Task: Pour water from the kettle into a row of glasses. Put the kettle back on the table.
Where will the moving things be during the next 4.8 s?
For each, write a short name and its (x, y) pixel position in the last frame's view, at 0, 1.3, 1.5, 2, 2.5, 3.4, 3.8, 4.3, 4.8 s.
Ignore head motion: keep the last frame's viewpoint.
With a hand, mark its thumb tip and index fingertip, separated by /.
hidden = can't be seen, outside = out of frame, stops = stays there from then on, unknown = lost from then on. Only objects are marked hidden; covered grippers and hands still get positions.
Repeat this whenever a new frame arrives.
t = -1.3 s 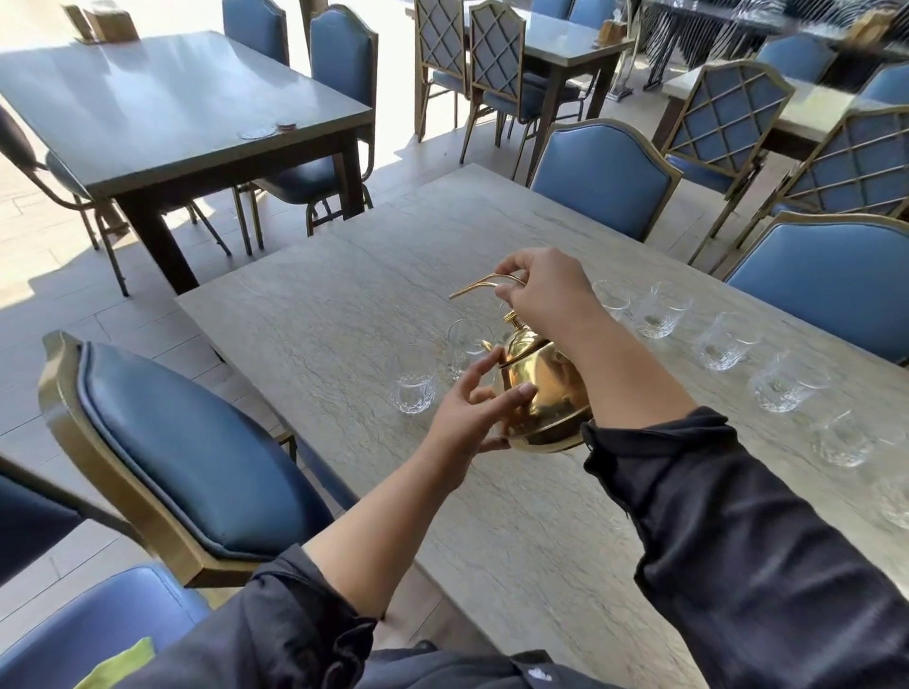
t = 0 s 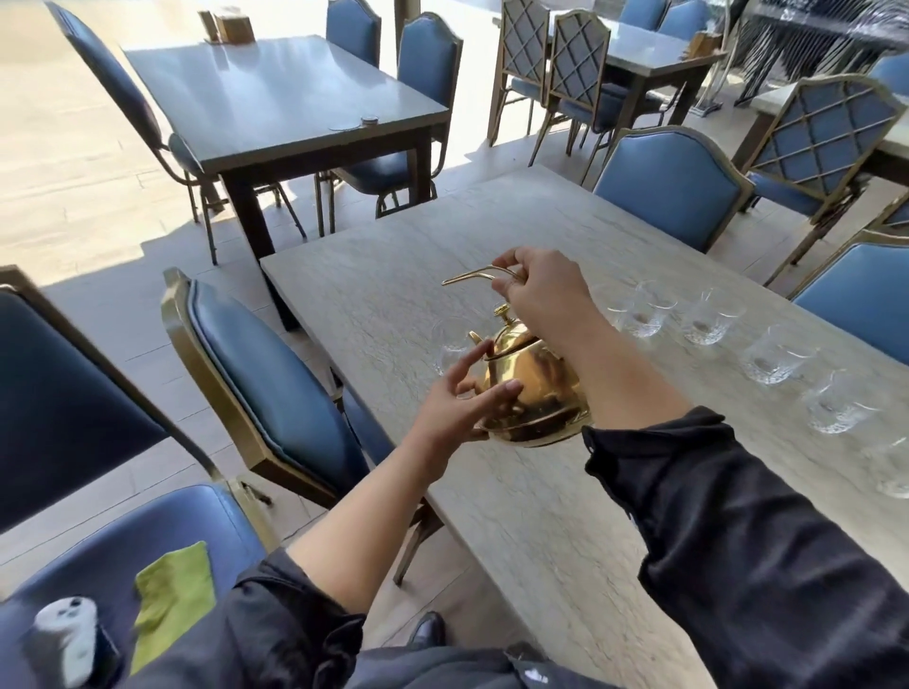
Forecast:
gold metal kettle: (533, 384) (519, 381) (519, 382) (517, 379) (516, 378) (620, 439) (827, 540) outside outside
left hand: (528, 385)/(499, 339) (504, 381)/(480, 337) (504, 382)/(480, 340) (500, 381)/(478, 339) (500, 382)/(478, 338) (587, 467)/(576, 377) (780, 551)/(768, 463) (869, 628)/(879, 543) (852, 610)/(874, 547)
right hand: (494, 277)/(494, 261) (467, 276)/(470, 262) (467, 278)/(469, 263) (462, 275)/(466, 262) (465, 272)/(467, 255) (628, 361)/(641, 370) (885, 469)/outside outside outside

